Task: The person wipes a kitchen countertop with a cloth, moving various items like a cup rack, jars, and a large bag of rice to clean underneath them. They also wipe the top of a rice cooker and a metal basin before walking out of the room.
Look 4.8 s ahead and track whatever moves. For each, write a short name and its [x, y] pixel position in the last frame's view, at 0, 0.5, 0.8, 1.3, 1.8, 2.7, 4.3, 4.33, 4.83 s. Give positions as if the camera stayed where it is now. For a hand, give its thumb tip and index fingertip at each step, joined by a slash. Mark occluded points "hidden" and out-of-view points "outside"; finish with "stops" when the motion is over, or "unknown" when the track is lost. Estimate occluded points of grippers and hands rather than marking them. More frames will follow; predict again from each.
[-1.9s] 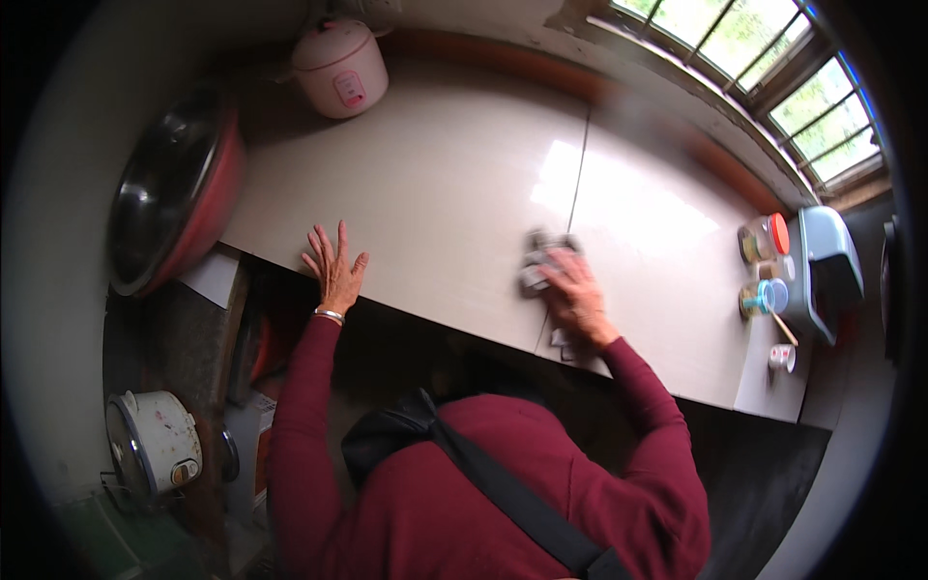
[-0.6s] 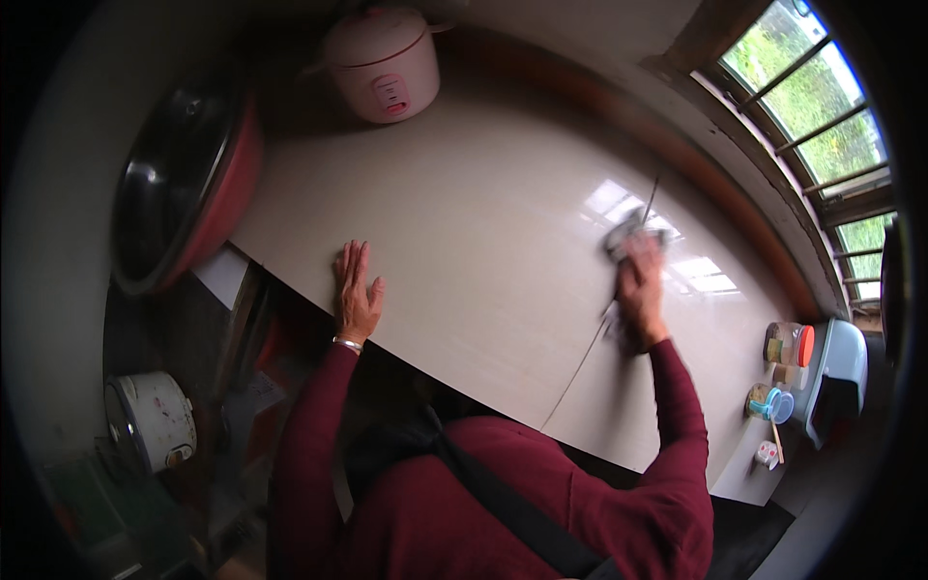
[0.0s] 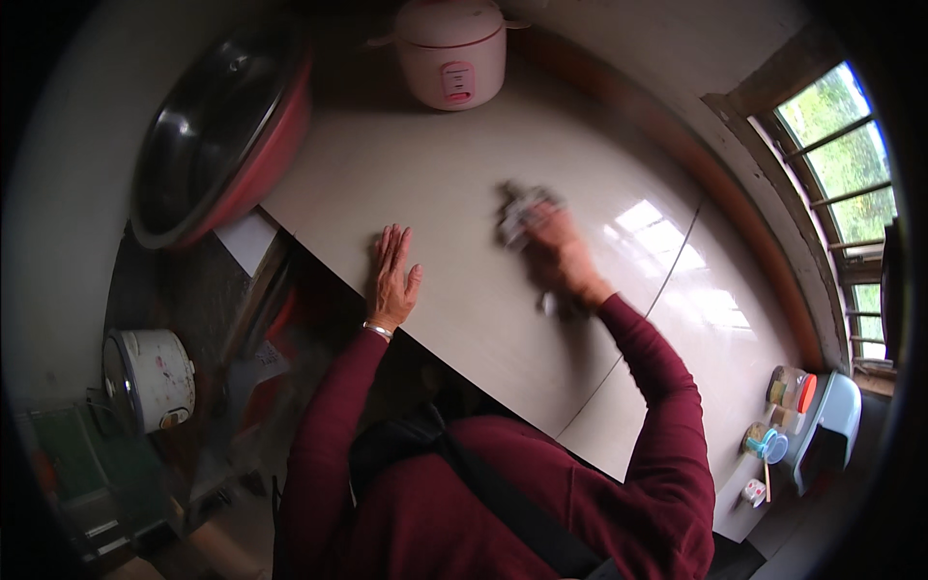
gray cleaning cloth: [525, 215] [409, 182] [418, 360] [617, 264] [562, 419] [596, 401] [470, 181] stops
pink rice cooker: [454, 65] [454, 65] [454, 65] [454, 65] [454, 65] [454, 65] [454, 65] [455, 69] [494, 89]
pink rice cooker lid: [450, 20] [450, 20] [450, 20] [450, 20] [450, 20] [450, 20] [450, 20] [449, 16] [498, 33]
left hand: [419, 265]/[407, 229] [361, 256]/[337, 227] [336, 245]/[312, 219] [386, 263]/[361, 224] unknown
right hand: [542, 245]/[528, 220] [418, 222]/[403, 195] [437, 384]/[411, 376] [590, 281]/[598, 249] [586, 426]/[584, 411] [625, 390]/[632, 373] [532, 22]/[518, 44] [533, 19]/[517, 41] [589, 67]/[572, 79]

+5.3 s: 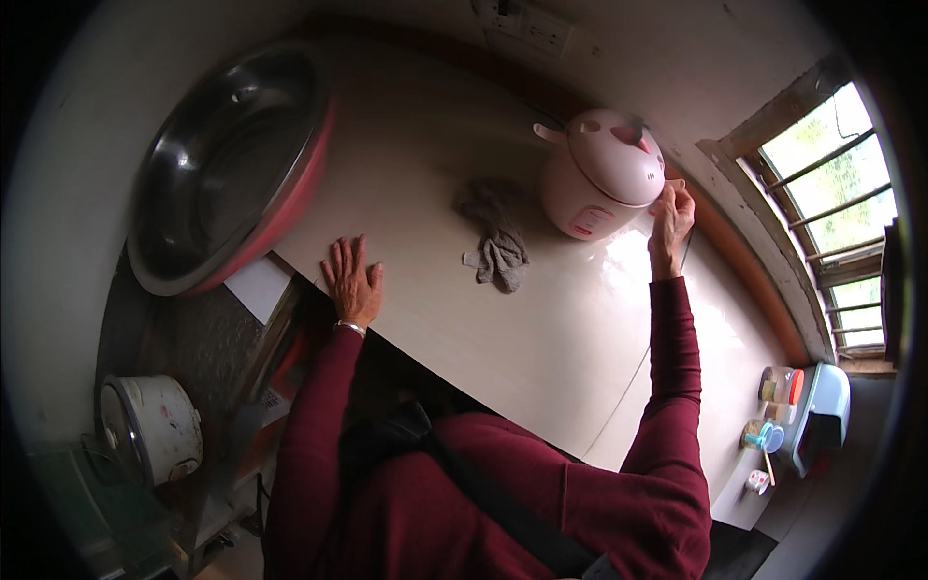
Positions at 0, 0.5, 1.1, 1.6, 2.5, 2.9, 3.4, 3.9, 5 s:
pink rice cooker: [590, 196] [612, 196] stops
pink rice cooker lid: [616, 155] [615, 153] [653, 133] [609, 197] [543, 295] stops
red plastic bag: hidden hidden [613, 158] [613, 158] [613, 158] [601, 152] [613, 150] [636, 130] [544, 195]
right hand: [669, 186]/[668, 187] [627, 137]/[640, 123] [677, 113]/[675, 112] [637, 195]/[640, 177] [631, 167]/[628, 147] [605, 167]/[611, 159] [631, 134]/[624, 125] [645, 107]/[633, 94] [555, 149]/[530, 137]

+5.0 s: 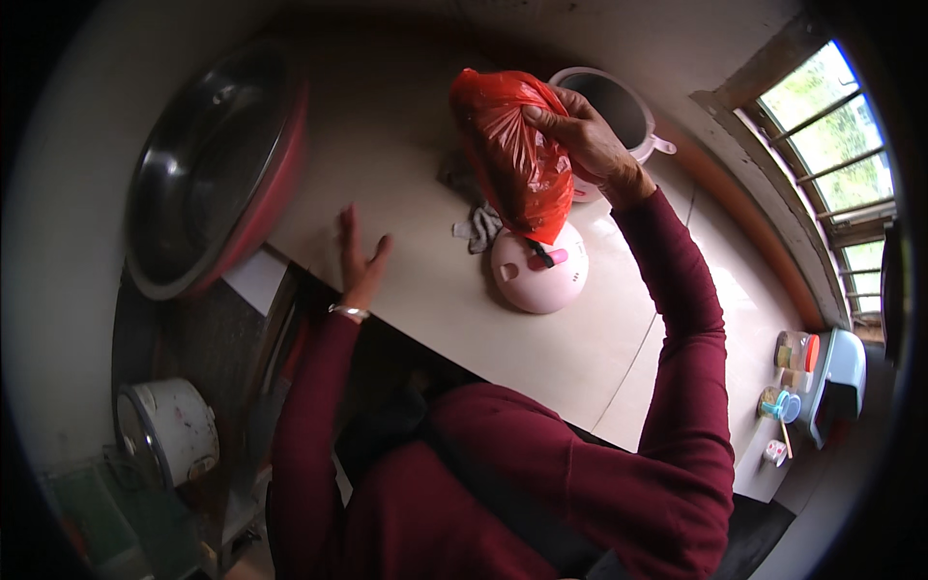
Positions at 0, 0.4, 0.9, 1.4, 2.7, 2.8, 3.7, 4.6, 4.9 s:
gray cleaning cloth: [476, 212] [476, 212] [476, 212] [476, 212] [476, 212] [476, 212] [476, 212] [476, 212] [474, 190]
pink rice cooker lid: [539, 265] [539, 265] [539, 265] [539, 265] [539, 265] [539, 265] [587, 202] [605, 110] [605, 110]
red plastic bag: [515, 152] [459, 193] [515, 143] [603, 103] [591, 113] [594, 114] [594, 114] hidden hidden
left hand: [389, 238]/[352, 205] [467, 214]/[472, 190] [440, 215]/[420, 178] [391, 255]/[376, 228] stops
right hand: [527, 104]/[501, 96] [471, 147]/[446, 140] [526, 111]/[504, 86] [608, 85]/[599, 80] [591, 111]/[587, 106] [601, 91]/[597, 85] [619, 161]/[634, 156] [557, 137]/[558, 113] [467, 199]/[461, 170]

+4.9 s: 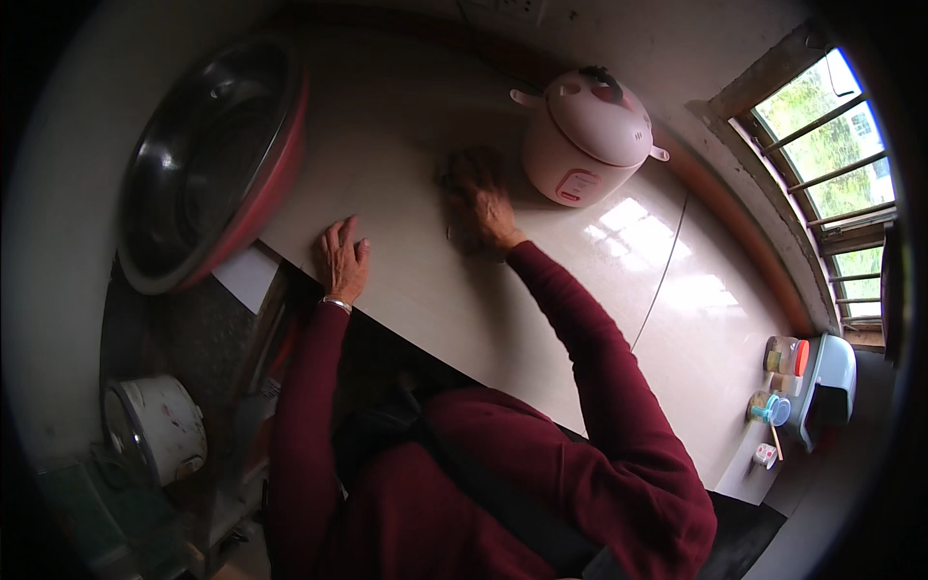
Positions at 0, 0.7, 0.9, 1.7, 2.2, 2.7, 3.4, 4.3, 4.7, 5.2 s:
gray cleaning cloth: [467, 193] [387, 185] [470, 150] [320, 159] [357, 145] [500, 297] [447, 95] [334, 33] [308, 36] [294, 55]
left hand: [367, 243]/[355, 219] [364, 245]/[348, 221] [364, 245]/[349, 222] [364, 250]/[349, 225] [362, 245]/[346, 219] [326, 264]/[307, 239] [338, 285]/[323, 247] [345, 309]/[335, 281] stops
right hand: [459, 202]/[454, 173] [408, 195]/[391, 182] [454, 144]/[466, 122] [337, 176]/[327, 168] [362, 176]/[352, 152] [520, 322]/[512, 301] [432, 105]/[446, 81] [309, 49]/[321, 31] [296, 45]/[300, 33] [290, 32]/[293, 21]

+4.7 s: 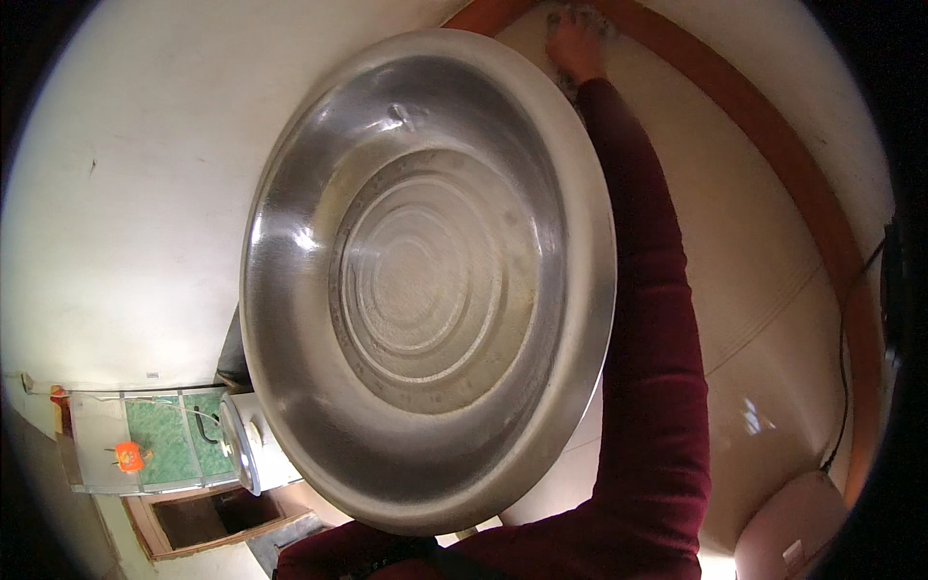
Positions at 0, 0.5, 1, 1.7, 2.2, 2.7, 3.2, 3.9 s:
gray cleaning cloth: [576, 29] [549, 53] [520, 37] [567, 168] [609, 318] [472, 514] [473, 538] outside
left hand: [512, 508]/[516, 471] [511, 510]/[512, 473] [499, 502]/[500, 465] [500, 499]/[505, 458] [509, 483]/[511, 445] [457, 489]/[437, 447] [466, 532]/[475, 513] outside
right hand: [555, 37]/[561, 18] [545, 13]/outside [504, 40]/[504, 18] [553, 159]/[526, 147] [613, 334]/[588, 322] [481, 520]/[461, 515] [477, 541]/[474, 530] outside

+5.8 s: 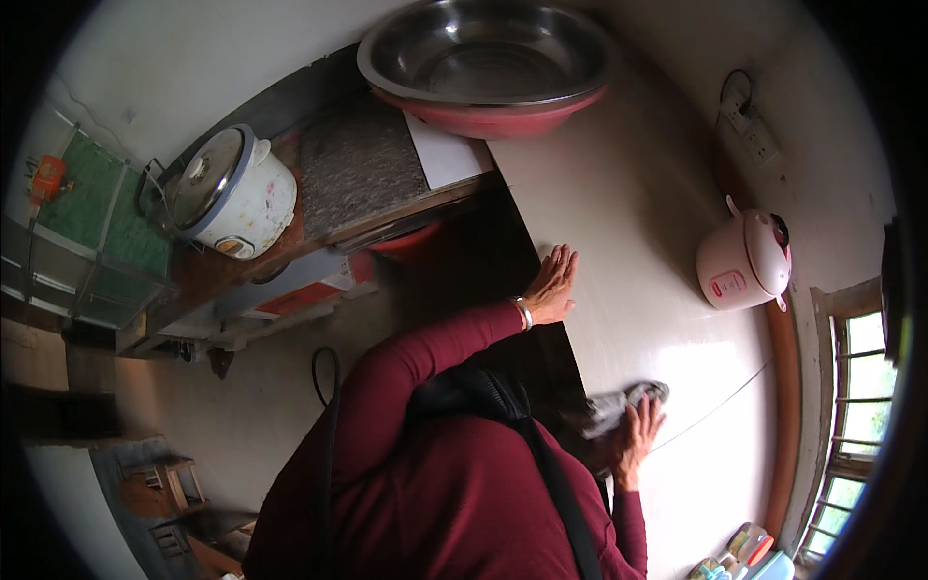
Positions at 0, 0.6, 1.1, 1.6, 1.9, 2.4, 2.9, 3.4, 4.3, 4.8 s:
gray cleaning cloth: [621, 410] [600, 346] [541, 208] [559, 246] [561, 241] [531, 184] [446, 222] [357, 251] [294, 409] [262, 463]
left hand: [571, 303]/[573, 254] [548, 310]/[540, 259] [467, 310]/[445, 268] [428, 299]/[409, 259] [408, 297]/[395, 262] [402, 245]/[392, 220] [428, 222]/[432, 202] [340, 249]/[346, 241] [253, 440]/[247, 428] [262, 473]/[250, 462]
right hand: [626, 423]/[629, 407] [583, 355]/[607, 321] [524, 223]/[526, 197] [548, 272]/[549, 242] [551, 260]/[552, 233] [522, 209]/[519, 179] [464, 231]/[454, 201] [346, 237]/[346, 229] [272, 393]/[285, 393] [245, 445]/[256, 455]

